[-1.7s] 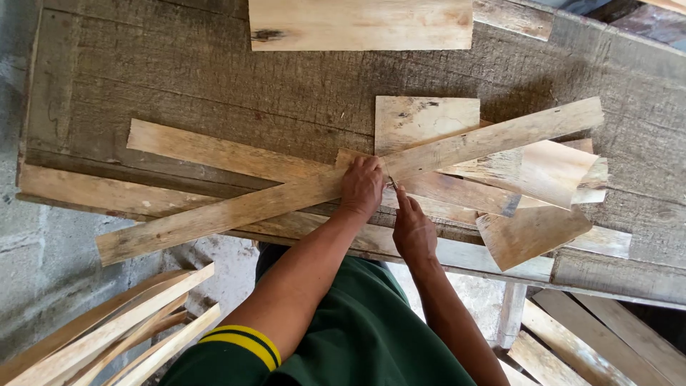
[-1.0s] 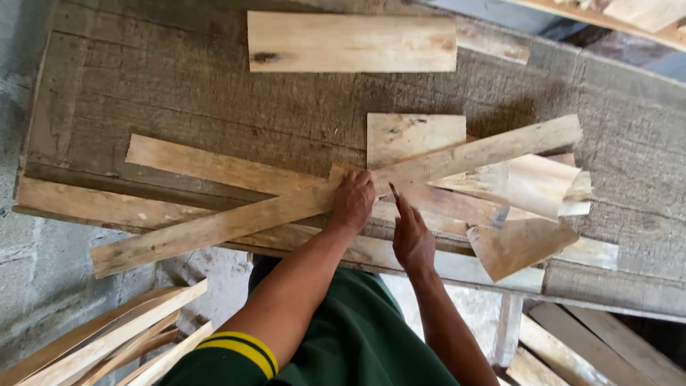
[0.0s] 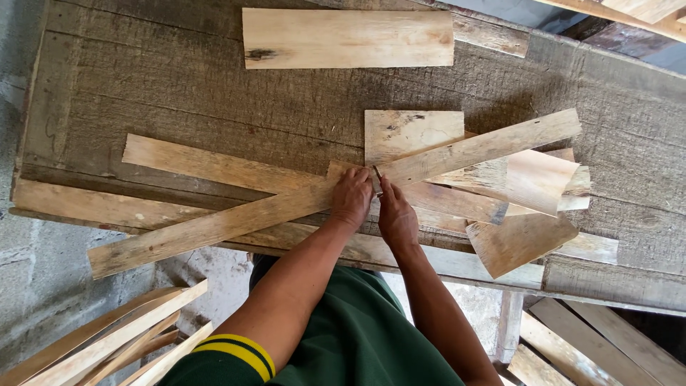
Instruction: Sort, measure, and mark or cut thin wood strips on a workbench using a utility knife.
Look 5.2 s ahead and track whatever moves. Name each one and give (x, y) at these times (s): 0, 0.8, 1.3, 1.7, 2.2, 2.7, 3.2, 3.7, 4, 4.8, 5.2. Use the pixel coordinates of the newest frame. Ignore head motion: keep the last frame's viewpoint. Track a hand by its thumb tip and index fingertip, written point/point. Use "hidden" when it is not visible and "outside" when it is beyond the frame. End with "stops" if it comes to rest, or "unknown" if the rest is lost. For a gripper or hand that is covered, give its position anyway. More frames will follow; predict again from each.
red utility knife: (379, 176) (380, 184) (389, 202) (434, 223) (480, 248) stops
long pale wood strip: (337, 193) (334, 192) (334, 190) (330, 198) (380, 191) (406, 190) (191, 242) (220, 178) (266, 145) (596, 125) (571, 196)
medium mottled wood strip: hidden hidden hidden hidden hidden hidden (573, 164) (503, 154) (462, 153) (449, 154) (452, 150)
left hand: (370, 188)/(367, 186) (370, 189)/(367, 182) (369, 185)/(366, 181) (371, 190)/(371, 165) (392, 203)/(389, 193) (408, 202)/(404, 198) (400, 204)/(387, 200) (433, 232)/(422, 217) (463, 259)/(443, 235) (402, 274)/(395, 272) (367, 196)/(371, 179)
right hand: (383, 200)/(387, 177) (391, 204)/(386, 183) (392, 222)/(394, 201) (433, 229)/(437, 221) (457, 182)/(476, 183) (471, 175)/(470, 164) (478, 172)/(479, 168) (470, 179)/(464, 173) (455, 190)/(430, 180) (454, 211)/(469, 183) (520, 183)/(522, 206)

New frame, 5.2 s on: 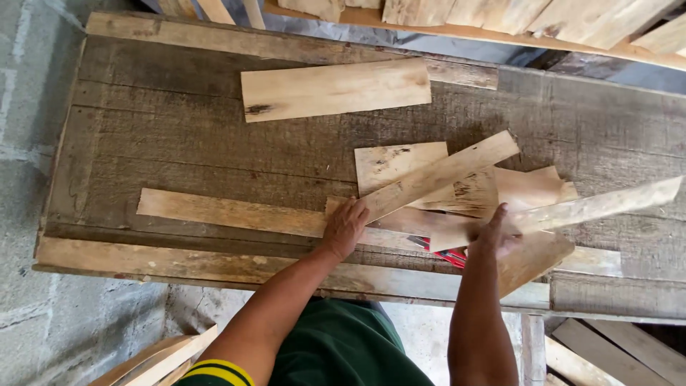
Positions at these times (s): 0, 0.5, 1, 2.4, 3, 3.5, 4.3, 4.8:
long pale wood strip: (557, 214) (545, 229) stops
medium mottled wood strip: (436, 178) (431, 162) (332, 159) (54, 130) (49, 124) (63, 127) (83, 132) (89, 132)
left hand: (364, 226)/(367, 211) (349, 210)/(352, 207) (244, 224)/(251, 224) (78, 252)/(59, 232) (80, 249)/(62, 230) (86, 249)/(65, 229) (81, 250)/(52, 227) (83, 245)/(54, 227)
right hand: (506, 205)/(513, 227) (449, 187)/(454, 181) (337, 160)/(342, 151) (86, 148)/(110, 135) (69, 148)/(98, 145) (71, 146)/(74, 105) (69, 127)/(81, 89) (74, 125)/(98, 87)

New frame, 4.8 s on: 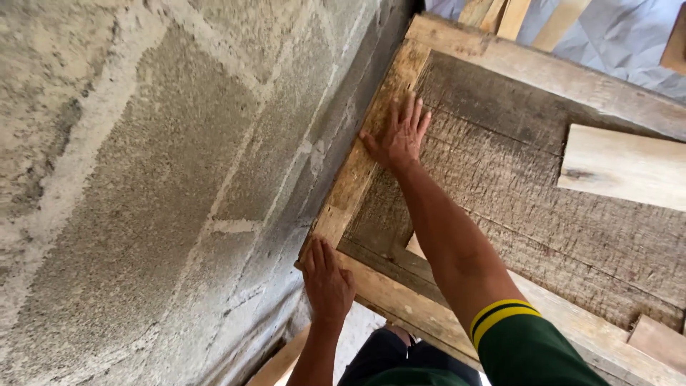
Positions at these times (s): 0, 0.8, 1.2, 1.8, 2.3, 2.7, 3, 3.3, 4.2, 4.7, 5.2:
medium mottled wood strip: (370, 145) (352, 149) stops
long tan wood strip: (568, 318) (568, 318) (568, 318) outside outside outside outside outside outside stops
small stained rectangular wood sheet: outside outside outside outside outside outside outside outside (676, 311) (607, 309) (545, 284)
short pinkish strip with gray tip: (659, 343) (659, 343) (659, 343) outside outside outside outside stops
left hand: (341, 267)/(321, 239) (358, 263)/(339, 236) (381, 266)/(359, 236) (537, 354)/(559, 331) (545, 349)/(570, 338) (605, 361)/(631, 358) (599, 370)/(625, 357) (597, 383)/(623, 360) outside/(678, 336) (597, 332)/(594, 324) (514, 309)/(510, 304)
right hand: (361, 134)/(394, 97) (505, 334)/(527, 312) outside outside outside outside outside outside outside outside outside

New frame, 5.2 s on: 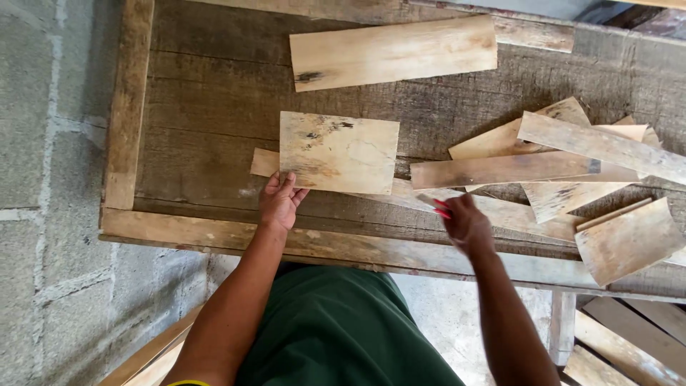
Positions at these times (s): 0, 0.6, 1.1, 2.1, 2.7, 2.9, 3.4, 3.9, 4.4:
red utility knife: (438, 207) (403, 168) (417, 118) (409, 130) (377, 160) (373, 162) (362, 163) (375, 157) (374, 162)
long tan wood strip: (493, 211) (448, 193) (425, 128) (400, 117) (388, 118) stops
small stained rectangular wood sheet: (339, 152) (310, 142) (302, 155) (307, 145) (307, 145) (310, 148) (295, 130) (317, 144) (322, 150)
left hand: (291, 173)/(289, 171) (252, 158)/(254, 153) (260, 123)/(258, 112) (251, 146)/(251, 138) (266, 185)/(262, 175) (277, 186)/(269, 179) (282, 172)/(284, 167) (282, 170)/(274, 155) (294, 177)/(287, 168)
right hand: (442, 213)/(445, 204) (390, 188)/(397, 158) (398, 124)/(409, 105) (376, 127)/(380, 129) (346, 163)/(347, 157) (345, 165)/(346, 161) (324, 159)/(327, 157) (342, 154)/(346, 155) (347, 163)/(355, 159)

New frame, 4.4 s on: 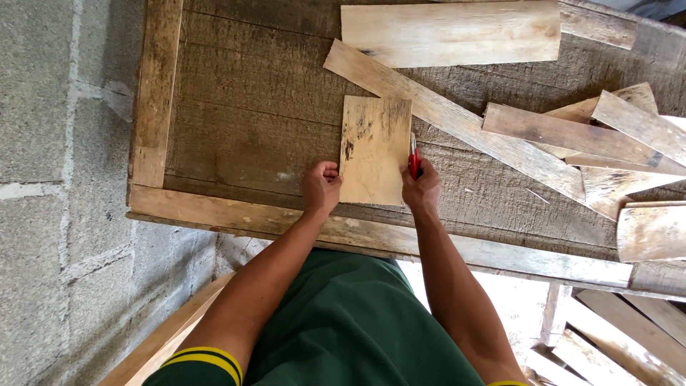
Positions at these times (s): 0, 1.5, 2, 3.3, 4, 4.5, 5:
red utility knife: (414, 161) (387, 152) (416, 84) (371, 28) (320, 1) outside outside
small stained rectangular wood sheet: (375, 150) (353, 99) (345, 67) (263, 26) (256, 8) (252, 8) (248, 6)
wide wood sheet with dark knot: (450, 34) (450, 34) (450, 34) (440, 52) (450, 65) stops
left hand: (342, 176)/(335, 165) (342, 134)/(337, 126) (305, 92)/(295, 93) (226, 45)/(219, 43) (194, 17)/(207, 41) outside outside
right hand: (404, 168)/(411, 163) (377, 152)/(384, 137) (396, 85)/(399, 93) (367, 38)/(379, 16) (299, 17)/(307, 8) (297, 14)/(304, 6) (293, 10)/(302, 7)

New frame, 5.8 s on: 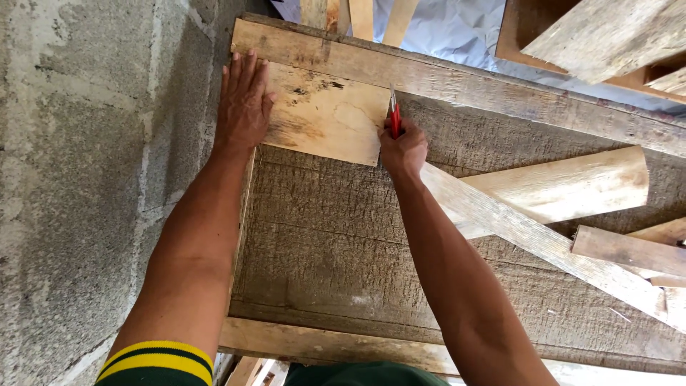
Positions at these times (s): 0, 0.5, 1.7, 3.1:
red utility knife: (394, 118) (393, 118) (523, 234) (538, 236)
long tan wood strip: (552, 249) (552, 249) (673, 312) outside
wide wood sheet with dark knot: (547, 190) (547, 190) (547, 190) (406, 291)
left hand: (273, 91)/(263, 58) (271, 89)/(268, 60) (405, 214)/(399, 203) (266, 265)/(263, 255)
right hand: (381, 130)/(389, 125) (382, 130)/(387, 121) (524, 248)/(538, 211) (537, 243)/(542, 233)

